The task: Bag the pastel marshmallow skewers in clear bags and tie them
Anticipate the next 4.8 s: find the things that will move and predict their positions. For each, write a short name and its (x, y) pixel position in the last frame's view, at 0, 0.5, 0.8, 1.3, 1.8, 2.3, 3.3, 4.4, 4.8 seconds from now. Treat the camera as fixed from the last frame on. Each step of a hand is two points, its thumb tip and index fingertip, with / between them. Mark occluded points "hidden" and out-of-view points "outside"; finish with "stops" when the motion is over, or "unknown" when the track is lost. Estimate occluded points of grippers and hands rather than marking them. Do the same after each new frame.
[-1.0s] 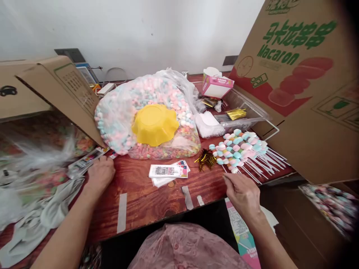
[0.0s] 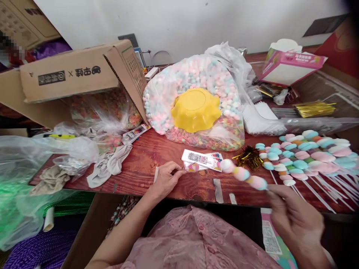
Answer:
pastel marshmallow skewer with blue base: (256, 175) (220, 181) (233, 185) (221, 187) (213, 191) (205, 183) (199, 177) (194, 172) hidden
clear printed candy bag: (190, 167) (193, 174) (197, 178) (197, 180) (201, 186) (196, 182) hidden (192, 171) hidden
left hand: (184, 170)/(180, 174) (190, 175)/(187, 178) (191, 176)/(188, 179) (193, 180)/(191, 184) (198, 188)/(199, 183) (194, 183)/(194, 178) (202, 186)/(199, 175) (194, 174)/(188, 172) (199, 186)/(200, 180)

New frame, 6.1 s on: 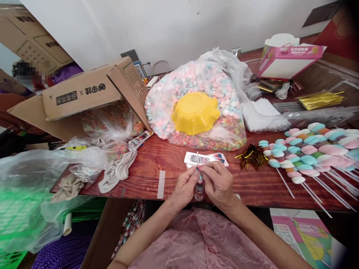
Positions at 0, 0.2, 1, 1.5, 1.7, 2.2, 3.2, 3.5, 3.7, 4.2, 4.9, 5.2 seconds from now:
pastel marshmallow skewer with blue base: (199, 188) (199, 191) (201, 195) (203, 197) (193, 195) (191, 200) (202, 189) (213, 190) (205, 187) (195, 185) stops
clear printed candy bag: (199, 189) (199, 193) (201, 196) (203, 197) (193, 195) (191, 200) (202, 189) (213, 190) (205, 187) (195, 185) stops
gold twist tie: hidden hidden hidden hidden hidden hidden hidden (227, 179) (217, 178) (210, 176) (203, 173) (204, 178)
left hand: (200, 171)/(202, 180) (204, 173)/(204, 181) (208, 187)/(210, 192) (216, 193)/(208, 200) (210, 181)/(206, 188) (213, 192)/(210, 199) (216, 177)/(214, 180) (226, 178)/(225, 179) (217, 174)/(215, 174) (205, 171)/(206, 173) (203, 175)/(204, 180) (204, 172)/(203, 179)
right hand: (205, 171)/(198, 170) (206, 167)/(202, 171) (212, 183)/(209, 185) (236, 179)/(234, 183) (251, 169)/(249, 170) (218, 189)/(211, 190) (248, 168)/(246, 170) (235, 185)/(229, 186) (224, 186)/(220, 189) (226, 186)/(216, 182) (211, 180)/(200, 172) (208, 180)/(209, 178)

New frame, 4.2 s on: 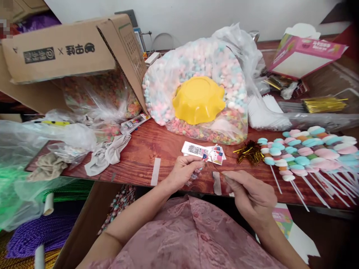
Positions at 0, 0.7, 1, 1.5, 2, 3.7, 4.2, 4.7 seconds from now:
pastel marshmallow skewer with blue base: (194, 175) (194, 177) (194, 175) (207, 171) (184, 200) (184, 210) (129, 200) hidden
clear printed candy bag: (194, 175) (194, 177) (194, 175) (212, 169) (182, 200) (184, 214) (129, 201) hidden
gold twist tie: (212, 167) (203, 164) (204, 169) (207, 165) (207, 193) (180, 178) hidden hidden
left hand: (207, 163)/(206, 164) (204, 166)/(203, 171) (206, 164)/(203, 170) (213, 171)/(212, 177) (209, 208)/(205, 203) (186, 182)/(185, 156) unknown
right hand: (227, 179)/(219, 174) (210, 171)/(201, 163) (207, 172)/(208, 169) (211, 174)/(212, 175) (219, 206)/(205, 205) (185, 181)/(185, 181) (135, 195)/(135, 191) (226, 176)/(219, 173)

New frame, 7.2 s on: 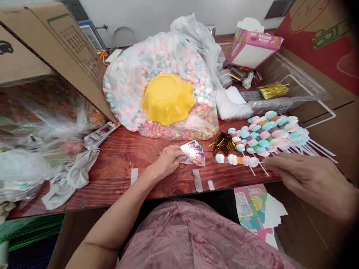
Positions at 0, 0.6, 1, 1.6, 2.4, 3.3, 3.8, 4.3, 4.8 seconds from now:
pastel marshmallow skewer with white base: hidden (219, 167) (217, 168) (211, 170) (204, 165) (192, 170) (187, 173) (187, 170) (186, 176)
clear printed candy bag: (190, 156) (190, 156) (190, 156) (192, 159) (191, 158) (188, 170) (185, 173) (187, 170) (186, 176)
left hand: (186, 157)/(188, 161) (187, 157)/(188, 161) (185, 161)/(186, 166) (181, 163)/(187, 167) (191, 165)/(190, 161) (185, 174)/(184, 169) (193, 180)/(185, 174) (196, 186)/(189, 175) unknown

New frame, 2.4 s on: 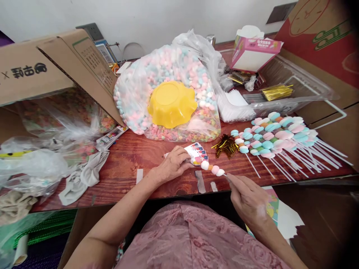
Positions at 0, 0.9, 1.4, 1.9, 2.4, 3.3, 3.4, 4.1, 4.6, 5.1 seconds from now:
pastel marshmallow skewer with white base: (205, 165) (193, 170) (189, 172) (188, 169) (187, 174) (187, 185) (188, 189) (172, 202) (173, 199) (173, 193)
clear printed candy bag: (192, 158) (189, 170) (187, 172) (188, 169) (187, 174) (187, 187) (188, 190) (170, 203) (172, 200) (192, 181)
left hand: (194, 166)/(192, 161) (188, 175)/(187, 170) (195, 180)/(188, 175) (198, 185)/(192, 175) unknown
right hand: (234, 181)/(226, 176) (220, 172)/(216, 177) (216, 176)/(207, 180) (201, 169)/(197, 174) (198, 166)/(199, 172) (194, 165)/(192, 169) (194, 166)/(190, 167) (197, 181)/(188, 181) (197, 182)/(184, 181) (197, 181)/(194, 184)

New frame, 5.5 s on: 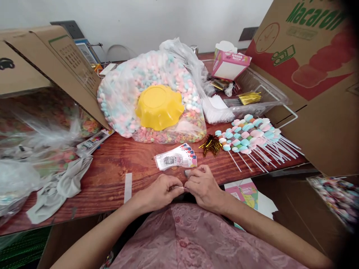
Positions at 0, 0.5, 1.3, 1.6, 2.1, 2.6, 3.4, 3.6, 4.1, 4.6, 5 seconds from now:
pastel marshmallow skewer with white base: (164, 189) (164, 184) hidden hidden (179, 172) (185, 178) (164, 203) (170, 186) (178, 158) (168, 170) (145, 211)
clear printed candy bag: (175, 181) (164, 184) hidden hidden (182, 170) (188, 177) (163, 203) (170, 186) (178, 157) (168, 170) (147, 209)
gold twist tie: hidden hidden (176, 167) (173, 166) (178, 166) (185, 172) (183, 206) (181, 200) (177, 183) hidden hidden
left hand: (185, 191)/(180, 199) (177, 167)/(176, 172) (177, 171)/(180, 172) (176, 171)/(178, 175) (178, 171)/(180, 179) (185, 179)/(186, 186) (183, 213)/(180, 214) (177, 193)/(172, 192) (181, 168)/(187, 171) (169, 181)/(173, 165) (132, 221)/(141, 219)
right hand: (188, 186)/(188, 192) (199, 149)/(198, 154) (183, 169)/(172, 164) (182, 172)/(172, 166) (180, 177)/(183, 179) (189, 179)/(189, 183) (188, 204)/(186, 208) (187, 194)/(185, 200) (178, 181)/(182, 186) (173, 173)/(176, 179) (146, 212)/(150, 213)

